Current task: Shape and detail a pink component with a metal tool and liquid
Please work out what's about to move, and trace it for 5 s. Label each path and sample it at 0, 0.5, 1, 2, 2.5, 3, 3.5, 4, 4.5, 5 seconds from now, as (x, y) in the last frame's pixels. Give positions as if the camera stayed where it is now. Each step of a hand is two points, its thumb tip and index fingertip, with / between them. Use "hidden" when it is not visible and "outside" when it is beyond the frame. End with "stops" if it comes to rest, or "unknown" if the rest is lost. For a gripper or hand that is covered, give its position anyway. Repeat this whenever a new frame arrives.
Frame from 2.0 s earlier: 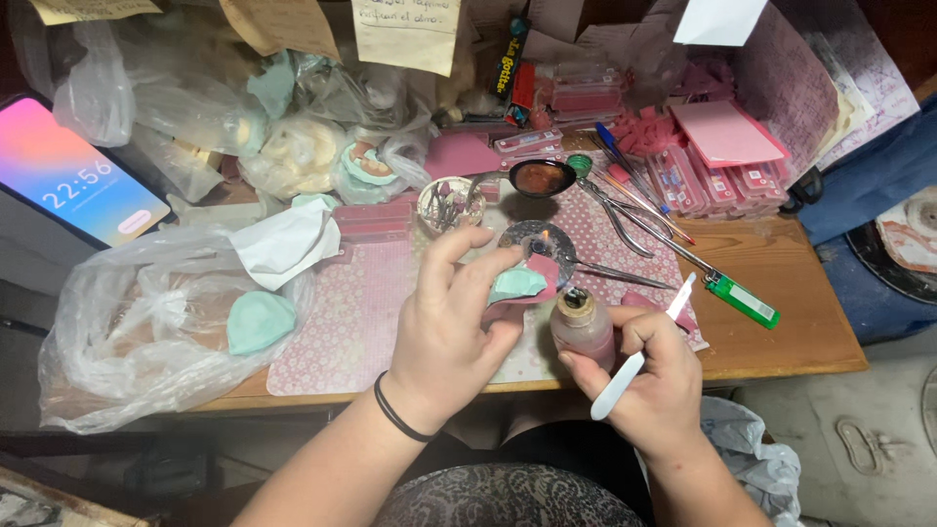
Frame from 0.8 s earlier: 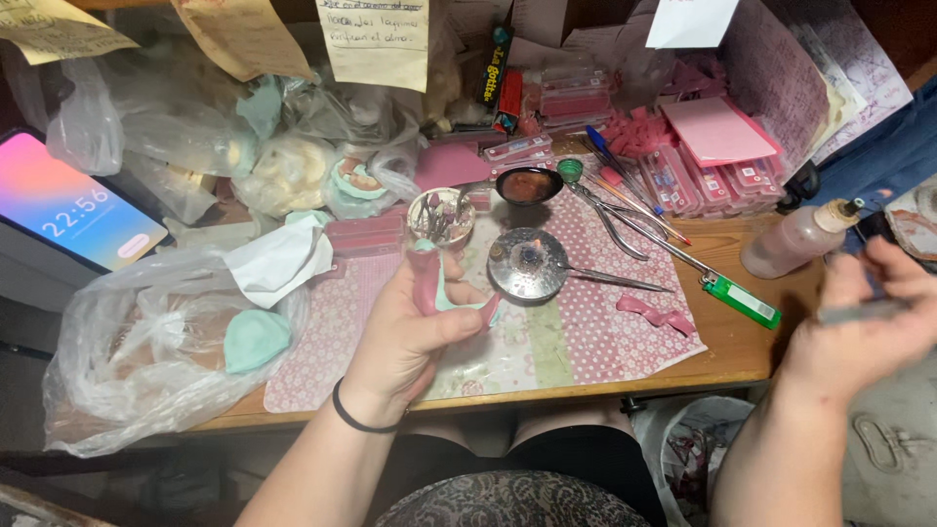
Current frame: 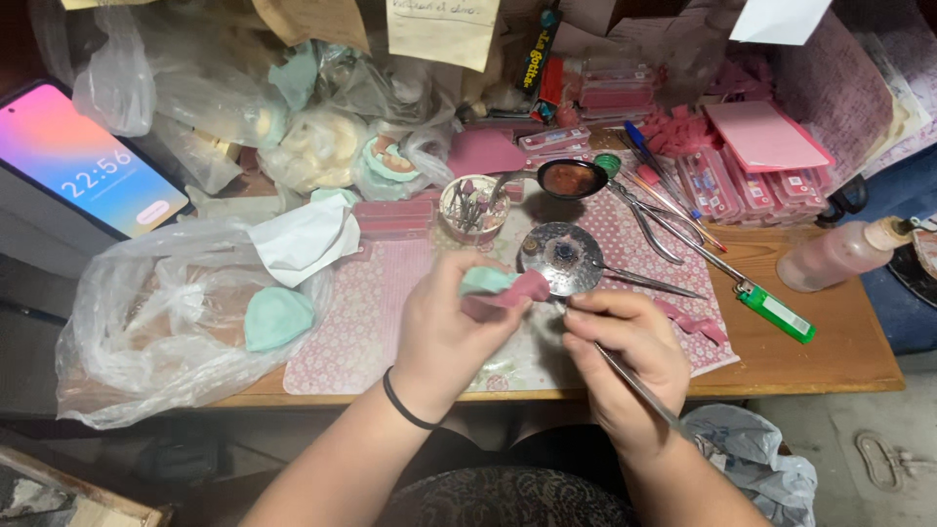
green dental cast with pink wax: (504, 287) (521, 299) (528, 306) (513, 287) (517, 290) (531, 311) (534, 317) (537, 320) (528, 304) (539, 323)
metal scalpel: (622, 372) (614, 369) (626, 344) (607, 388) (656, 377) (642, 363) (646, 353) (645, 367) (678, 386) (676, 391)
left hand: (522, 307)/(492, 273) (527, 307)/(512, 283) (528, 311)/(517, 288) (543, 304)/(511, 269) (545, 309)/(514, 276) (553, 326)/(526, 293) (547, 335)/(528, 300) (555, 336)/(530, 303) (549, 320)/(527, 281) (564, 335)/(541, 302)
right hand: (573, 333)/(571, 318) (547, 326)/(564, 332) (559, 317)/(570, 321) (567, 345)/(581, 353) (605, 349)/(636, 357) (575, 343)/(594, 346) (577, 341)/(596, 348) (581, 344)/(602, 356) (649, 326)/(633, 299) (645, 360)/(640, 313)

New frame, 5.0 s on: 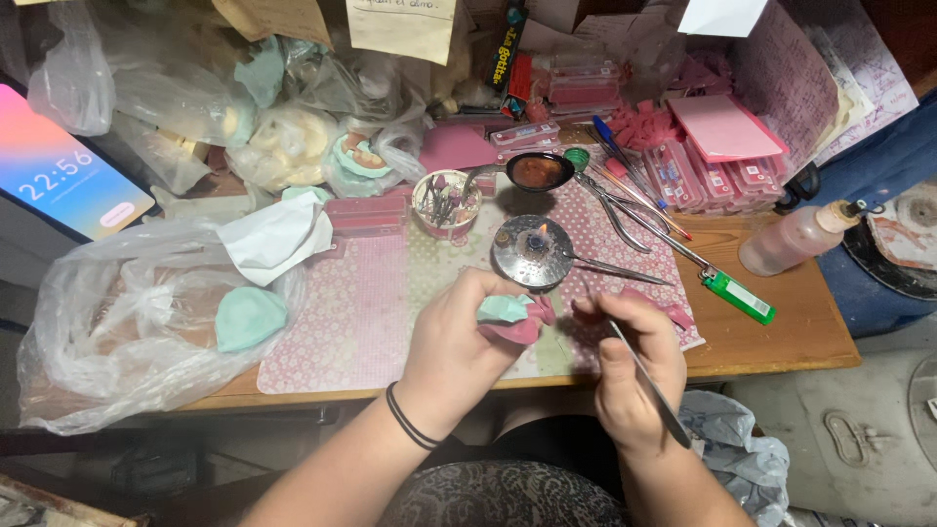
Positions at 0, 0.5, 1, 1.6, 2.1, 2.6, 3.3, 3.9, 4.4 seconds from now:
green dental cast with pink wax: (511, 315) (506, 321) (518, 337) (511, 320) (531, 309) (536, 348) (528, 317) (517, 308) (517, 311)
metal scalpel: (643, 373) (601, 370) (601, 372) (593, 381) (623, 357) (619, 368) (805, 273) (626, 372) (629, 379)
small alcohol torch bottle: (795, 239) (795, 239) (795, 239) (795, 239) (795, 239) (795, 239) (790, 238) (579, 331) (577, 333)
left hand: (535, 325)/(513, 295) (527, 317)/(497, 306) (534, 321)/(509, 317) (530, 326)/(508, 308) (543, 328)/(526, 309) (551, 389)/(547, 277) (535, 355)/(529, 296) (524, 349)/(503, 241) (523, 352)/(502, 252)
right hand: (612, 345)/(608, 301) (549, 337)/(568, 341) (554, 340)/(574, 351) (557, 344)/(577, 349) (564, 319)/(605, 319) (546, 339)/(602, 334) (761, 247)/(831, 255) (564, 364)/(632, 355) (567, 363)/(632, 360)

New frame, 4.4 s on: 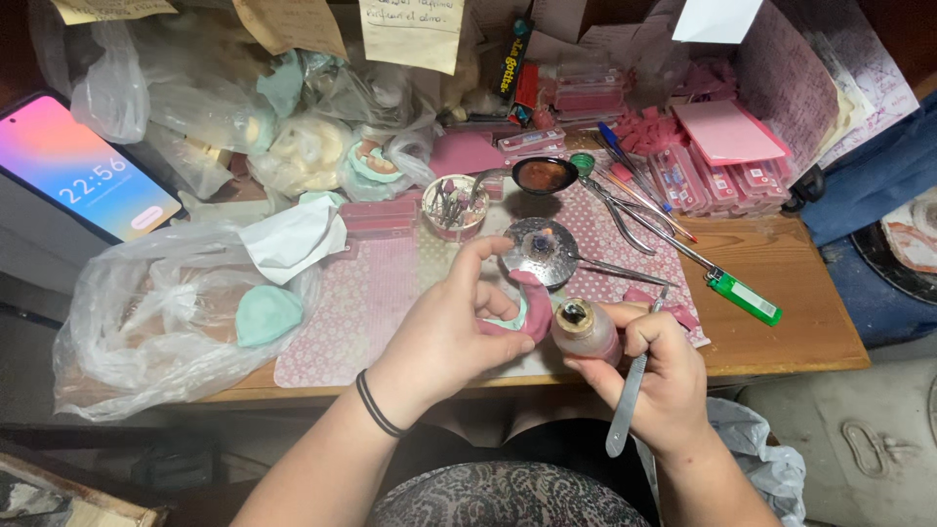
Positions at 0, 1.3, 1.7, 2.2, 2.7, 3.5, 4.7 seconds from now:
green dental cast with pink wax: (526, 307) (511, 317) (509, 323) (510, 330) (511, 325) (511, 322) (530, 314)
metal scalpel: (635, 375) (641, 341) (579, 348) (580, 342) (588, 343) (604, 358) (600, 362)
small alcohol torch bottle: (584, 329) (767, 228) stops
left hand: (531, 347)/(511, 251) (519, 302)/(523, 289) (520, 306)/(526, 292) (521, 306)/(526, 296) (518, 309)/(525, 294) (514, 305)/(521, 288) (531, 335)/(527, 311)
right hand: (574, 360)/(638, 356) (606, 316)/(594, 306) (541, 332)/(561, 331) (539, 324)/(563, 334) (548, 327)/(573, 334) (555, 332)/(579, 341) (552, 319)/(589, 352)

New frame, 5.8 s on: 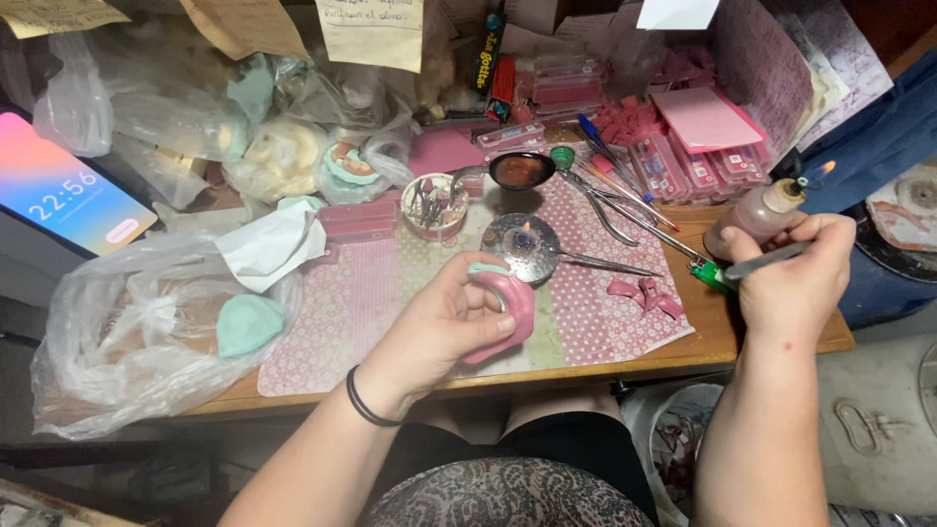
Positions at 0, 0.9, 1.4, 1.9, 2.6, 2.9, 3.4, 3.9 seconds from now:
green dental cast with pink wax: (502, 307) (495, 289) (494, 291) stops
metal scalpel: (776, 256) (606, 355) (629, 364) (786, 263) (598, 323) (568, 332) (572, 331) (580, 338)
small alcohol torch bottle: (753, 220) (553, 317) (575, 325) (761, 221) stops
left hand: (514, 325)/(507, 271) (505, 292)/(478, 254) (502, 293)/(472, 258) (498, 291)/(494, 257) (498, 286)/(491, 260) stops
right hand: (727, 235)/(797, 238) (544, 348)/(604, 341) (567, 352)/(628, 350) (741, 242)/(799, 240) (552, 302)/(561, 280) (526, 312)/(546, 312) (527, 310)/(553, 319) (535, 317)/(559, 323)

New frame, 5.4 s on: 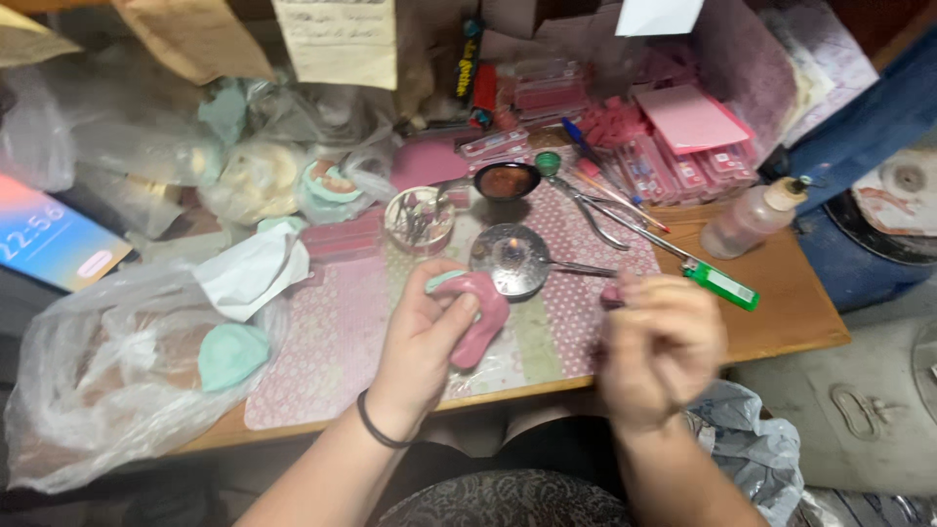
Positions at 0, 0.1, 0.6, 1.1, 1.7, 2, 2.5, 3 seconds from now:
green dental cast with pink wax: (474, 310) (477, 311) (476, 302) (459, 292) (463, 295) (455, 290) (474, 302) (471, 302)
metal scalpel: (666, 378) (766, 364) (762, 270) (585, 360) (594, 358) (605, 374) (780, 262) (710, 353)
small alcohol torch bottle: (750, 218) (750, 218) (749, 219) (530, 319) (534, 316) (546, 334) (753, 217) (739, 217)
left hand: (472, 295)/(463, 264) (475, 301)/(464, 271) (473, 299)/(465, 273) (451, 282)/(443, 261) (456, 284)/(448, 264) (446, 277)/(443, 256) (488, 310)/(472, 273) (484, 304)/(467, 277)
right hand: (616, 296)/(623, 329) (793, 297)/(780, 278) (718, 234)/(787, 242) (522, 355)/(582, 339) (529, 347)/(588, 337) (542, 365)/(599, 360) (736, 233)/(795, 234) (678, 304)/(664, 278)

